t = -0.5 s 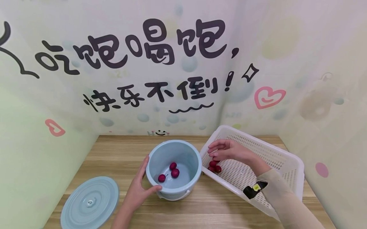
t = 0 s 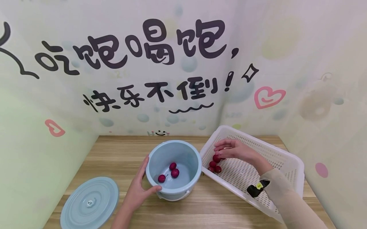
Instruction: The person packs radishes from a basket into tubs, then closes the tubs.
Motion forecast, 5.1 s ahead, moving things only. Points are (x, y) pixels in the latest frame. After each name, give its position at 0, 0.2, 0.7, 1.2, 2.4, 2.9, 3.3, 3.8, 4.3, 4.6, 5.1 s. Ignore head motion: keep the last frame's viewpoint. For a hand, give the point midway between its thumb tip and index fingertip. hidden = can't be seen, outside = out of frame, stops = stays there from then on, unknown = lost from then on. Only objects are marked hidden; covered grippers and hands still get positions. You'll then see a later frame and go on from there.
red radish: hidden (223, 156) (223, 156) (223, 156) (227, 158) (227, 157) (227, 158) (226, 156) (223, 152) (221, 151) (217, 150)
right hand: (217, 150) (219, 149) (224, 148) (226, 149) (225, 157) (226, 158) (226, 158) (225, 155) (222, 151) (220, 150) (216, 149)

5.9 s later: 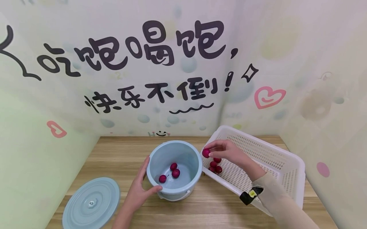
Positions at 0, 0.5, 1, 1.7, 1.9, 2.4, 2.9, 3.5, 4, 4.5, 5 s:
red radish: (206, 153) (202, 155) (200, 157) (199, 158) (199, 158) (165, 185) hidden hidden hidden hidden hidden
right hand: (206, 152) (201, 154) (200, 155) (198, 156) (198, 157) (200, 155) (205, 152) (211, 149) (216, 147) (220, 144) (221, 145)

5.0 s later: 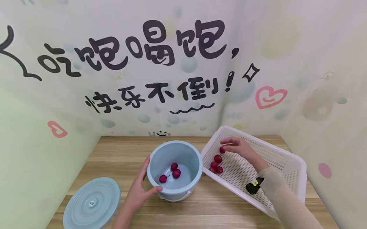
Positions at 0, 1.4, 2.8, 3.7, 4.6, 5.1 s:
red radish: (218, 159) (218, 158) (218, 158) (220, 153) (212, 150) (206, 151)
right hand: (222, 145) (219, 158) (218, 158) (220, 153) (213, 149) (207, 150)

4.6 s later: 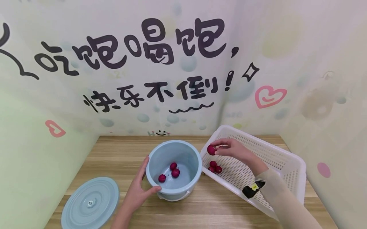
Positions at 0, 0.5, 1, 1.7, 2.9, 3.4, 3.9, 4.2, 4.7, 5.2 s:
red radish: (212, 149) (206, 151) (201, 153) (196, 156) (182, 166) stops
right hand: (212, 149) (206, 150) (202, 151) (197, 154) (198, 154) (203, 152) (208, 151) (212, 149) (218, 146) (223, 142)

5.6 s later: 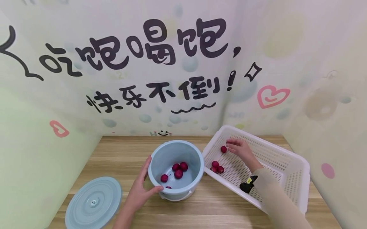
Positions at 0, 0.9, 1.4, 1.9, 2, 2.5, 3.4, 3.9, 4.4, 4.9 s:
red radish: (224, 149) (224, 149) (224, 149) (224, 149) (224, 149) (223, 150) (223, 149) (225, 144) (221, 141) (213, 142)
right hand: (226, 143) (224, 148) (223, 149) (223, 149) (223, 149) (223, 150) (223, 149) (224, 144) (220, 141) (213, 142)

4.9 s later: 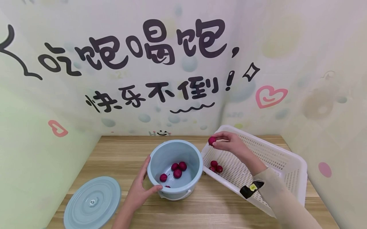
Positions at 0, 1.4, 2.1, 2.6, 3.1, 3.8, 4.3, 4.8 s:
red radish: (212, 141) (198, 153) (190, 162) (164, 183) stops
right hand: (212, 141) (197, 152) (194, 156) (198, 153) (205, 151) (212, 148) (217, 145) (222, 146)

